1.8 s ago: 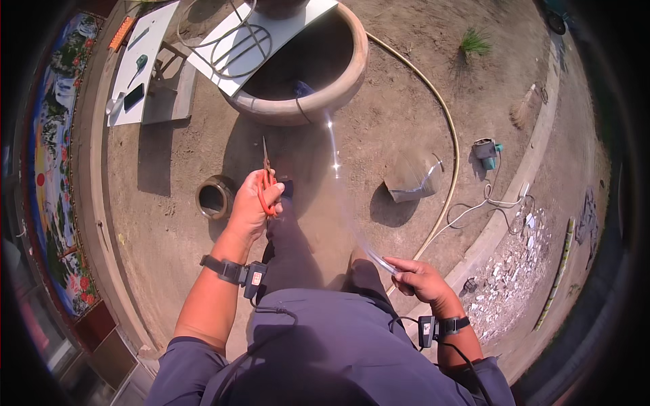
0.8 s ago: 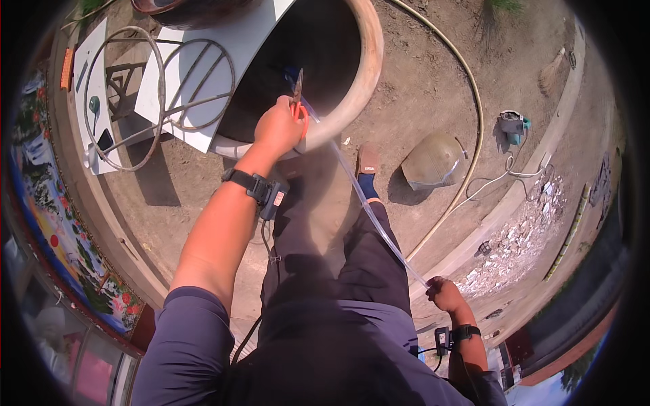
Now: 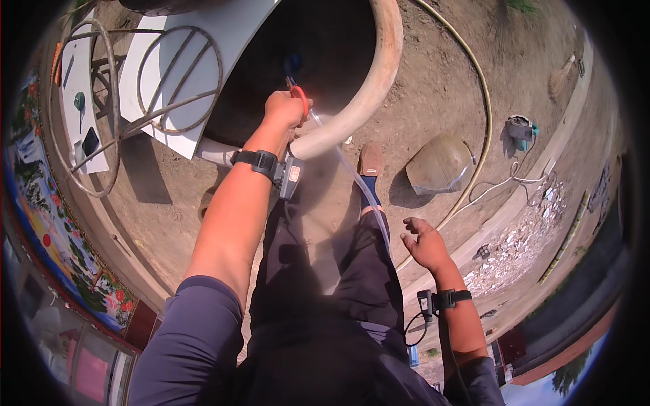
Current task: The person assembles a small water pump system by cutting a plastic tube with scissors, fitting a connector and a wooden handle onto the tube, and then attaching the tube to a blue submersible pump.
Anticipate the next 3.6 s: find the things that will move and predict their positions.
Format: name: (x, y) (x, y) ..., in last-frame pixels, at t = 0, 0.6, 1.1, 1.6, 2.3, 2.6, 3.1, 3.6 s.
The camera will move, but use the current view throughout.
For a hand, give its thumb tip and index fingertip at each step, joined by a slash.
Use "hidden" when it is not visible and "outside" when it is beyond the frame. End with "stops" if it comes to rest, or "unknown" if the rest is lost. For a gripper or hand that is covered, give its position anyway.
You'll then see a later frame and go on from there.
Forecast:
red-handled scissors: (298, 94) (296, 101) (279, 93) (287, 94) (297, 89) (279, 75) (264, 199) (246, 343)
clear plastic tube: (353, 175) (333, 147) (337, 151) (326, 133) (310, 103) (299, 98) (283, 149) (272, 254)
blue submersible pump: (291, 62) (286, 52) (282, 50) (279, 56) (271, 56) (269, 54) (253, 52) hidden
left hand: (311, 100)/(307, 101) (313, 100)/(305, 101) (292, 87)/(291, 94) (301, 86)/(299, 92) (312, 89)/(309, 92) (291, 67)/(288, 74) (284, 185)/(284, 181) (264, 357)/(269, 333)
right hand: (403, 236)/(407, 219) (347, 165)/(346, 166) (371, 216)/(367, 220) (354, 190)/(351, 190) (331, 164)/(328, 162) (340, 157)/(337, 153) (338, 167)/(343, 135) (272, 194)/(266, 180)

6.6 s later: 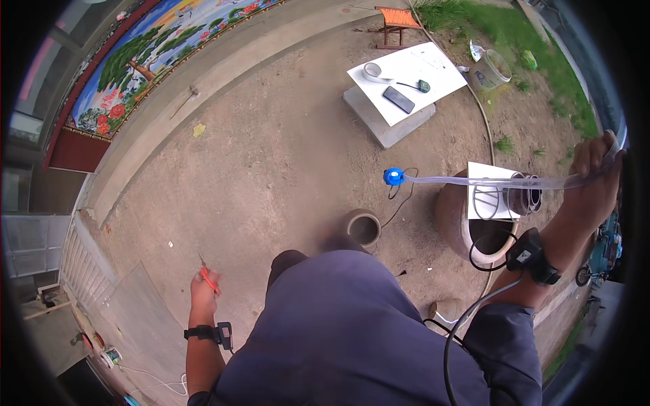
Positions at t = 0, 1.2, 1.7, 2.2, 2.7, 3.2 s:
red-handled scissors: (207, 276) (271, 13) outside (429, 14) (447, 53) (431, 60)
clear plastic tube: (518, 183) (413, 119) (358, 83) (347, 57) (387, 19) (418, 50)
blue submersible pump: (393, 177) (373, 78) (376, 72) (386, 74) hidden hidden
black tube connector: hidden (489, 97) (481, 133) (424, 130) (382, 15) (420, 49)
left hand: (214, 267)/(212, 269) (283, 8)/(278, 11) outside (434, 13)/(434, 15) (451, 47)/(453, 54) (437, 58)/(435, 62)

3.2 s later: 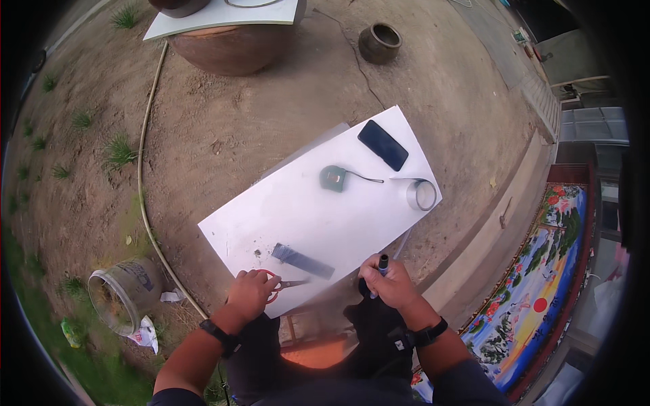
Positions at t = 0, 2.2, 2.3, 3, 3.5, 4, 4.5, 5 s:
red-handled scissors: (274, 285) hidden hidden (295, 272) stops
clear plastic tube: (398, 252) (357, 334) (356, 333) (325, 301) (326, 302) (323, 302) (328, 292) (330, 288)
black tube connector: (384, 262) hidden hidden (316, 302) (317, 304) (317, 303) (318, 296) (318, 289)
left hand: (267, 290)/(275, 279) (311, 324)/(313, 309) (311, 322)/(312, 307) (313, 307)/(308, 303) (312, 306)/(311, 307) (310, 300)/(310, 311) (311, 289)/(307, 311) (315, 295)/(314, 284)
right hand: (363, 269)/(362, 276) (320, 317)/(313, 311) (320, 317)/(314, 309) (323, 307)/(324, 297) (323, 309)/(325, 298) (319, 308)/(328, 301) (324, 297)/(323, 289) (327, 294)/(328, 288)

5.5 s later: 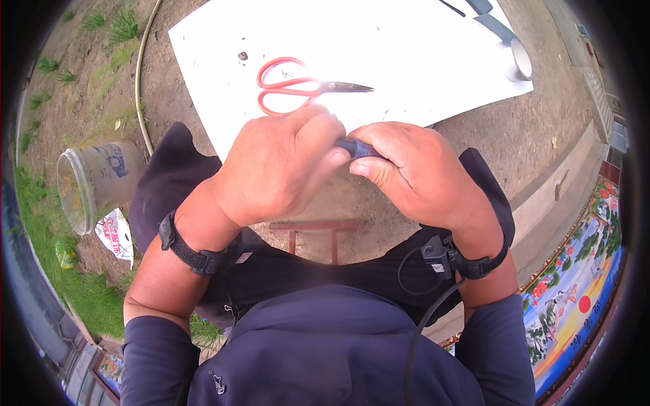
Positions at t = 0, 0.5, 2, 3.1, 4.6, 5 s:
red-handled scissors: (302, 86) (302, 86) (312, 82) (323, 117) (311, 115) (307, 130)
clear plastic tube: (370, 151) (356, 167) (408, 145) (437, 137) (425, 199) (425, 188)
black tube connector: (347, 147) (345, 164) (389, 87) (434, 71) (359, 120) (383, 110)
left hand: (339, 148)/(331, 137) (338, 165)/(328, 166) (299, 100)/(305, 89) (332, 148)/(329, 98) (343, 116)/(343, 89) (291, 144)/(324, 82)
right hand: (358, 162)/(364, 152) (350, 178)/(364, 162) (410, 93)/(376, 114) (452, 74)/(424, 88) (380, 131)/(377, 108) (405, 122)/(408, 109)

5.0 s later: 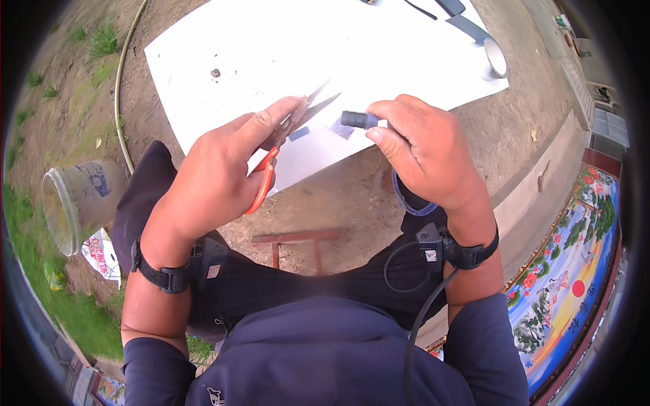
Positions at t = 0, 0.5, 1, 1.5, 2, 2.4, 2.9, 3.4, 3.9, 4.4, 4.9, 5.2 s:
red-handled scissors: (278, 145) (291, 160) (288, 175) (286, 183) (287, 179) (288, 186) (289, 188) (287, 192) (299, 163) (301, 153) (298, 173) (302, 184)
clear plastic tube: (399, 195) (397, 196) (401, 203) (401, 206) (392, 201) (392, 205) (390, 206) (391, 205) (391, 200) (391, 203) (390, 200) (390, 197)
black tube connector: (353, 120) (356, 141) (350, 154) (353, 163) (363, 157) (359, 166) (358, 168) (357, 171) (358, 136) (358, 132) (353, 129) (361, 116)
left hand: (265, 159)/(293, 96) (263, 169)/(314, 130) (269, 178)/(316, 145) (264, 192)/(322, 152) (265, 182)/(319, 147) (260, 190)/(317, 157) (264, 196)/(320, 162) (270, 198)/(323, 168) (275, 164)/(323, 136) (278, 153)/(324, 130) (276, 178)/(325, 145) (303, 202)/(335, 155)
right hand: (375, 131)/(378, 118) (385, 144)/(379, 128) (378, 156)/(372, 139) (380, 164)/(372, 153) (386, 160)/(378, 148) (383, 167)/(376, 156) (382, 170)/(376, 161) (381, 172)/(375, 162) (382, 144)/(379, 138) (378, 137)/(376, 138) (374, 137)/(373, 130) (380, 129)/(378, 120)

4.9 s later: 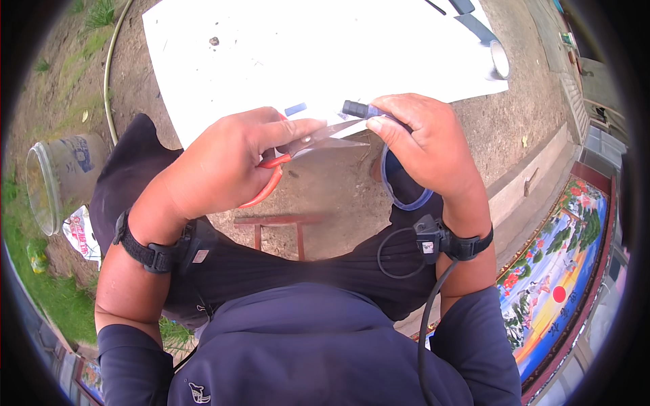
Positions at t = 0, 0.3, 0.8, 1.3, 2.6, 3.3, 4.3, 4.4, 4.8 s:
red-handled scissors: (292, 149) (297, 160) (297, 158) (297, 155) (305, 154) (315, 151) (316, 133) (313, 128) (283, 94)
black tube connector: (354, 109) (364, 96) (366, 87) (362, 86) (358, 76) (360, 75) (362, 74) (364, 73) (338, 100)
left hand: (268, 153)/(323, 122) (297, 180)/(334, 133) (313, 177)/(342, 137) (311, 172)/(345, 138) (319, 175)/(345, 124) (311, 161)/(338, 107) (288, 138)/(336, 85) (288, 136)/(331, 83) (315, 102)/(313, 52)
right hand: (376, 119)/(374, 111) (383, 111)/(381, 102) (387, 104)/(386, 90) (380, 109)/(375, 100) (379, 97)/(383, 74) (381, 97)/(382, 75) (379, 98)/(375, 79) (379, 97)/(376, 79) (359, 113)/(359, 95)

